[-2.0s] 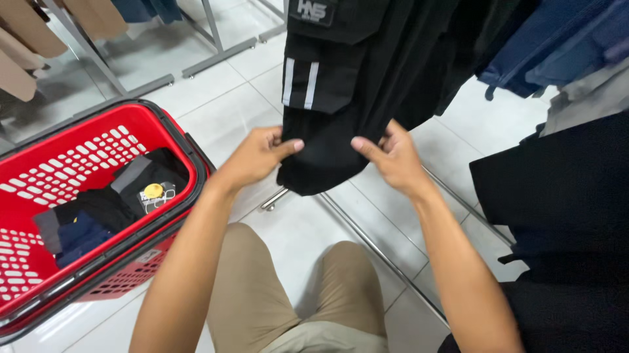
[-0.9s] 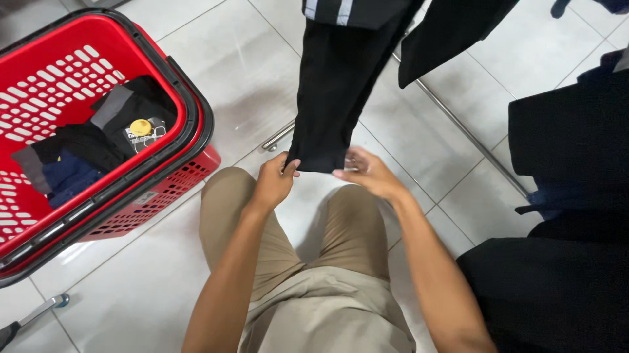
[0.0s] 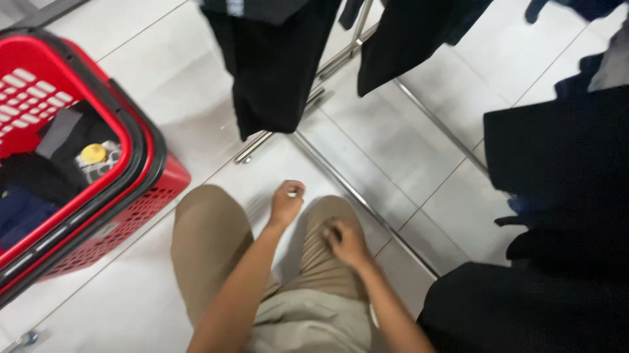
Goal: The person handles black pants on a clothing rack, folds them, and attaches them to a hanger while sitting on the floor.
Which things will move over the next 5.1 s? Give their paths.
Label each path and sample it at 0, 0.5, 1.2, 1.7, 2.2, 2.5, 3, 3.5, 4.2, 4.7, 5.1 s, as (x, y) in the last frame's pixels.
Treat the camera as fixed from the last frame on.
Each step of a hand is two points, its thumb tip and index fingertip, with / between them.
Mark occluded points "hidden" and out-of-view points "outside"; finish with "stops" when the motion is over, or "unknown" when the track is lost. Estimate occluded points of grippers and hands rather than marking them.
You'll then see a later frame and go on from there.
black cargo pants with white stripes on a clip hanger: (290, 39) (276, 35) (381, 49) (388, 51) (374, 26) (393, 46) (390, 16) outside outside outside outside
left hand: (302, 188)/(302, 186) (380, 81)/(380, 70) (338, 167)/(337, 171) (325, 170)/(324, 172) (339, 92)/(338, 94) (344, 96)/(342, 109) (374, 92)/(371, 77) (444, 27)/(418, 56) outside outside outside/(404, 36)
right hand: (322, 228)/(326, 224) (330, 237)/(328, 237) (409, 176)/(391, 192) (405, 187)/(390, 206) (437, 144)/(440, 132) (485, 124)/(445, 147) (439, 160)/(425, 158) (580, 48)/(531, 89) (545, 77)/(513, 131) outside outside/(555, 103)

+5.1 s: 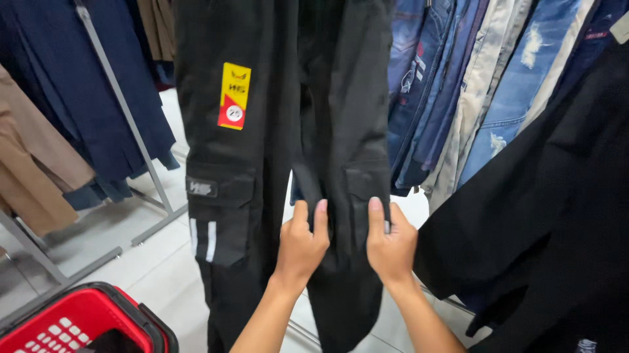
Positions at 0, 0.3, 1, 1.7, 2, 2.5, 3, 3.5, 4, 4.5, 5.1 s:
black cargo pants with white stripes on a clip hanger: (295, 147) (304, 137) (311, 126) (303, 118) (307, 115) (301, 117) (298, 110) (303, 164) (313, 216) (320, 238) (315, 246)
left hand: (324, 204)/(316, 220) (302, 179)/(293, 175) (313, 156)/(315, 167) (320, 130)/(298, 127) (302, 125)/(289, 120) (293, 130)/(288, 132) (304, 145)/(305, 148) (308, 251)/(310, 252) (308, 310)/(310, 307) (324, 324)/(323, 324) (311, 347)/(313, 352)
right hand: (376, 199)/(374, 226) (398, 179)/(397, 186) (401, 153)/(400, 183) (393, 120)/(388, 122) (404, 123)/(399, 145) (393, 130)/(388, 152) (371, 140)/(373, 155) (355, 228)/(353, 234) (349, 317)/(349, 322) (350, 344)/(349, 349) (346, 348)/outside

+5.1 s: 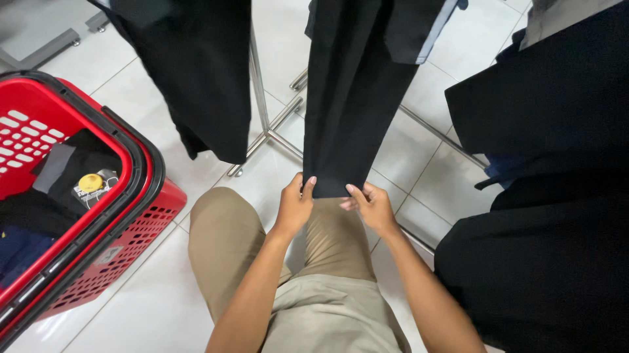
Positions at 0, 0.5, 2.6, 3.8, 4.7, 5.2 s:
black cargo pants with white stripes on a clip hanger: (334, 59) (269, 66) hidden hidden hidden hidden
left hand: (311, 179)/(314, 184) (280, 215)/(281, 206) unknown
right hand: (350, 185)/(348, 189) (347, 198)/(341, 200) unknown

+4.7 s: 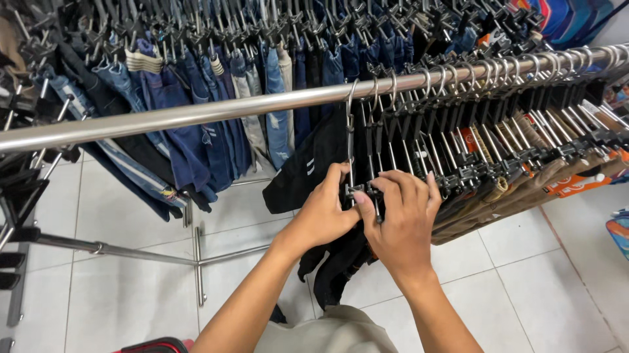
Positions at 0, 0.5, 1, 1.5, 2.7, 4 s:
black cargo pants with white stripes on a clip hanger: (329, 176) (330, 186) (338, 177) (364, 169) (357, 185) hidden
left hand: (364, 208)/(353, 173) (331, 145)/(321, 125) (353, 131)/(345, 121) (376, 120)/(354, 112) (355, 118)/(346, 118) outside
right hand: (358, 193)/(374, 185) (360, 204)/(369, 176) (441, 183)/(452, 156) (450, 170)/(441, 160) (451, 178)/(441, 168) (333, 299)/(334, 297)

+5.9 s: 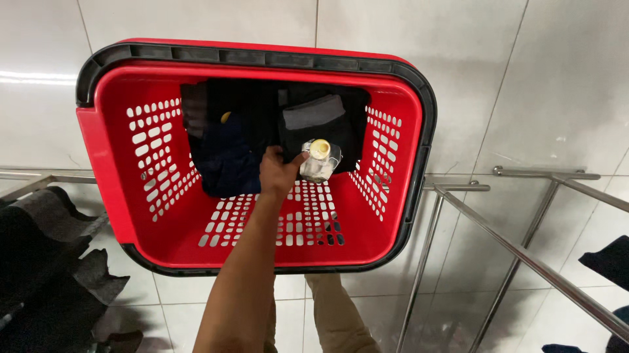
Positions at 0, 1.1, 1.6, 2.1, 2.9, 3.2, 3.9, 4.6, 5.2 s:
black pants with gray waistband: (316, 132) (319, 128) (338, 130) (316, 139) hidden hidden hidden hidden hidden
left hand: (308, 156)/(282, 152) (318, 146)/(291, 147) (377, 157)/(359, 145) (313, 154)/(302, 132) unknown

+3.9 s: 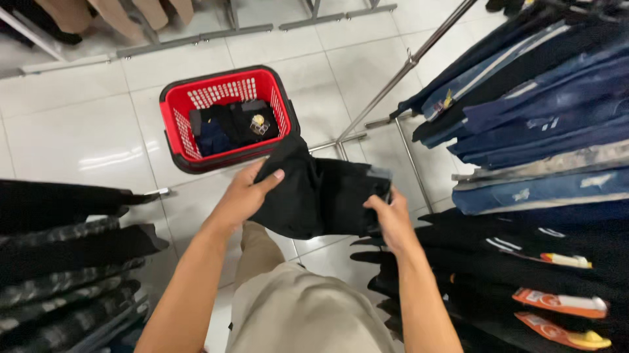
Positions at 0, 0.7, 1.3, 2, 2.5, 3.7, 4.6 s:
black pants with gray waistband: (316, 194) (316, 248) (311, 291) (257, 285) (228, 256) (272, 282) (253, 260)
left hand: (290, 173)/(291, 168) (215, 227)/(224, 245) (308, 317)/(301, 261) (239, 283)/(261, 279) (117, 230)/(136, 214) (263, 280)/(279, 254) (205, 238)/(222, 216)
right hand: (364, 201)/(367, 186) (412, 259)/(407, 242) (308, 286)/(318, 257) (254, 285)/(269, 267) (336, 261)/(344, 238) (283, 279)/(297, 254) (320, 264)/(310, 253)

